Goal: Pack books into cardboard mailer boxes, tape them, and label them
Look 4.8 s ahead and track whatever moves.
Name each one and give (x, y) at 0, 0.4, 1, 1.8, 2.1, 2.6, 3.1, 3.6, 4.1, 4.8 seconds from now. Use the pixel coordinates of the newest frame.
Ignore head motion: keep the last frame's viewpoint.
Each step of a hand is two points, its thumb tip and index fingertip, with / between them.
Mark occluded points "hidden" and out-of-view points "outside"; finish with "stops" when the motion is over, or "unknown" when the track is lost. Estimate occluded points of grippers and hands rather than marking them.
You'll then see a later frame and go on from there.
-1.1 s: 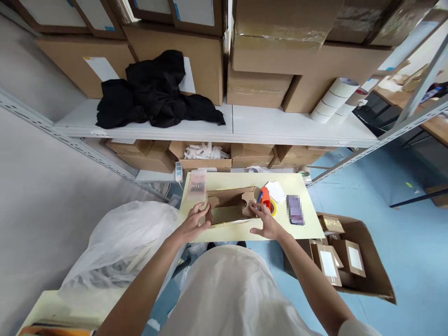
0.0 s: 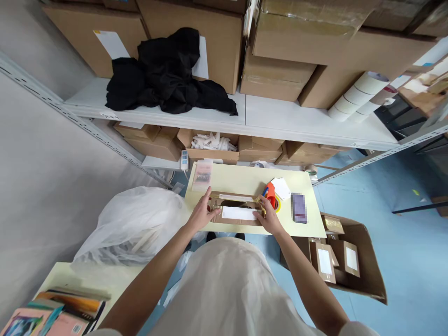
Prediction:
blue and orange tape dispenser: (270, 197) (270, 197) (270, 197) (270, 197) (270, 194) (271, 187) (250, 196) (248, 196) (249, 198) (252, 197)
left hand: (218, 209)/(211, 188) (220, 198)/(221, 186) (218, 203)/(217, 189) (232, 217)/(231, 199) (233, 218)/(232, 199) (230, 220)/(235, 203) (226, 219)/(235, 208) (227, 192)/(229, 193) (231, 193)/(230, 198) (214, 192)/(214, 195)
right hand: (255, 211)/(258, 195) (253, 201)/(251, 191) (252, 201)/(250, 190) (250, 207)/(251, 196) (265, 198)/(264, 200) (274, 191)/(273, 196) (252, 192)/(257, 198) (251, 194)/(257, 199) (252, 195)/(258, 200) (255, 195)/(263, 199)

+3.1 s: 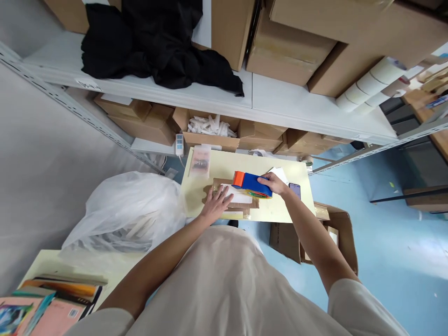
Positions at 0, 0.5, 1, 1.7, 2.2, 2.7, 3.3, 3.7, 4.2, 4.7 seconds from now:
small cardboard mailer box with white labels: (232, 198) (233, 198) (233, 198) (233, 198) (233, 198) (233, 197) (235, 195) (241, 193) (248, 190) (242, 192)
blue and orange tape dispenser: (253, 185) (250, 185) (251, 187) (255, 185) (255, 189) (255, 190) (265, 190) (277, 195) (282, 197) (272, 196)
left hand: (226, 207)/(235, 197) (229, 180)/(230, 181) (233, 182)/(231, 186) (215, 180)/(215, 183) (207, 188)/(206, 192) (211, 190)/(211, 187) (221, 208)/(226, 178) (229, 209)/(231, 182) (259, 209)/(261, 187) (258, 210)/(259, 201)
right hand: (256, 181)/(260, 187) (254, 182)/(259, 188) (255, 184)/(260, 189) (258, 184)/(265, 189) (258, 186)/(266, 192) (258, 187)/(267, 192) (267, 190)/(277, 194) (277, 194)/(285, 198) (283, 198)/(288, 202) (262, 195)/(265, 193)

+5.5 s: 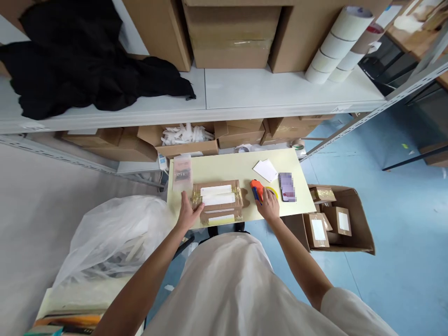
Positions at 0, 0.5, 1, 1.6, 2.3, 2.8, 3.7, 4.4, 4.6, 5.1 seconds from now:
small cardboard mailer box with white labels: (218, 202) (218, 201) (219, 198) (220, 197) (219, 201) (221, 193) stops
pink book in bubble wrap: (183, 173) (183, 173) (183, 173) (183, 173) (183, 173) (183, 173) (182, 171) (180, 171) (166, 171) (225, 182)
left hand: (203, 204)/(186, 190) (195, 197)/(196, 190) (200, 226)/(196, 202) (192, 192)/(189, 186) (212, 213)/(202, 197) (214, 211)/(196, 187) (179, 181)/(174, 181) (174, 184)/(173, 180) (150, 184)/(149, 178) (204, 189)/(211, 183)
right hand: (257, 201)/(261, 190) (239, 186)/(242, 182) (244, 208)/(248, 192) (252, 188)/(252, 181) (235, 214)/(243, 196) (238, 208)/(247, 183) (236, 200)/(243, 182) (237, 200)/(242, 188) (238, 199)/(241, 187) (241, 200)/(255, 175)

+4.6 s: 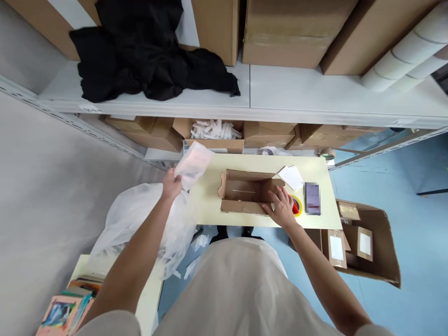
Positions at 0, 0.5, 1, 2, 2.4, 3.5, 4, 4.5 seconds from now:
small cardboard mailer box with white labels: (249, 192) (254, 202) (253, 200) (252, 196) (257, 196) (252, 193) (244, 199) (232, 204)
blue and orange tape dispenser: (294, 205) (294, 205) (294, 205) (294, 205) (294, 205) (288, 200) (268, 194) (269, 195)
pink book in bubble wrap: (193, 164) (251, 185) (248, 187) (244, 183) (244, 183) hidden hidden hidden
left hand: (181, 175)/(180, 169) (233, 189)/(240, 184) (241, 194)/(242, 181) (228, 195)/(223, 185) (228, 197)/(231, 187) (247, 208)/(244, 188) (247, 215)/(245, 193) (252, 189)/(254, 191)
right hand: (264, 204)/(268, 193) (267, 206)/(286, 182) (270, 204)/(285, 182) (274, 197)/(273, 182) (272, 193)/(269, 176) (281, 205)/(284, 204) (274, 185)/(282, 194) (272, 187)/(280, 195)

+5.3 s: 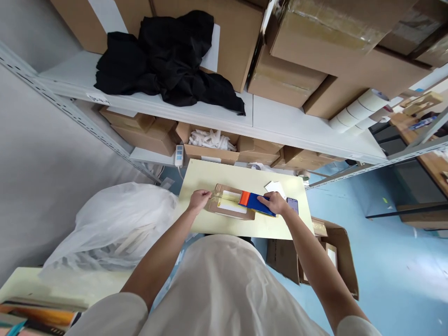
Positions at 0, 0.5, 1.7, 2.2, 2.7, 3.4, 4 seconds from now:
small cardboard mailer box with white labels: (231, 203) (231, 200) (253, 196) (259, 195) (247, 199) (241, 201) (232, 201)
blue and orange tape dispenser: (258, 203) (257, 202) (275, 208) (284, 212) (290, 207) (273, 211) (274, 213)
left hand: (212, 193)/(211, 197) (216, 191)/(218, 193) (238, 222)/(233, 191) (258, 220)/(259, 199) (252, 222)/(256, 209) (219, 204)/(211, 189) (218, 190)/(212, 187)
right hand: (257, 197)/(267, 206) (256, 198)/(265, 206) (270, 206)/(277, 212) (277, 209)/(281, 217) (267, 207)/(269, 207) (267, 219)/(273, 208) (252, 195)/(251, 196)

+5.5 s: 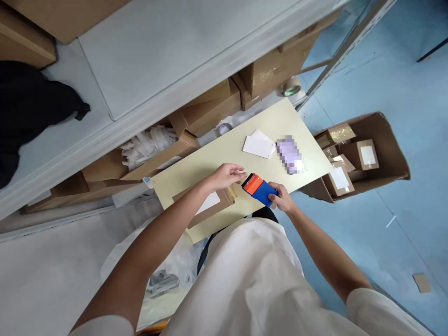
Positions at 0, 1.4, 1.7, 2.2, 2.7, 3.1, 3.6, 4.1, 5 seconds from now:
small cardboard mailer box with white labels: (204, 203) (202, 203) (204, 206) (214, 199) (214, 198) (209, 193) (208, 191) (202, 179) (206, 181)
blue and orange tape dispenser: (260, 190) (246, 212) (247, 201) (240, 180) (249, 191) (242, 179) (257, 212) (236, 167) (236, 175)
left hand: (246, 175)/(245, 171) (228, 192)/(233, 175) (218, 195)/(221, 181) (218, 181)/(219, 168) (227, 187)/(218, 170) (218, 174)/(213, 162) (218, 173)/(215, 169) (212, 183)/(196, 162) (211, 184)/(188, 167)
right hand: (267, 196)/(266, 195) (249, 199)/(243, 201) (249, 186)/(243, 190) (247, 166)/(244, 171) (257, 198)/(246, 178) (249, 181)/(233, 172) (266, 217)/(252, 198) (243, 170)/(232, 157) (241, 181)/(236, 163)

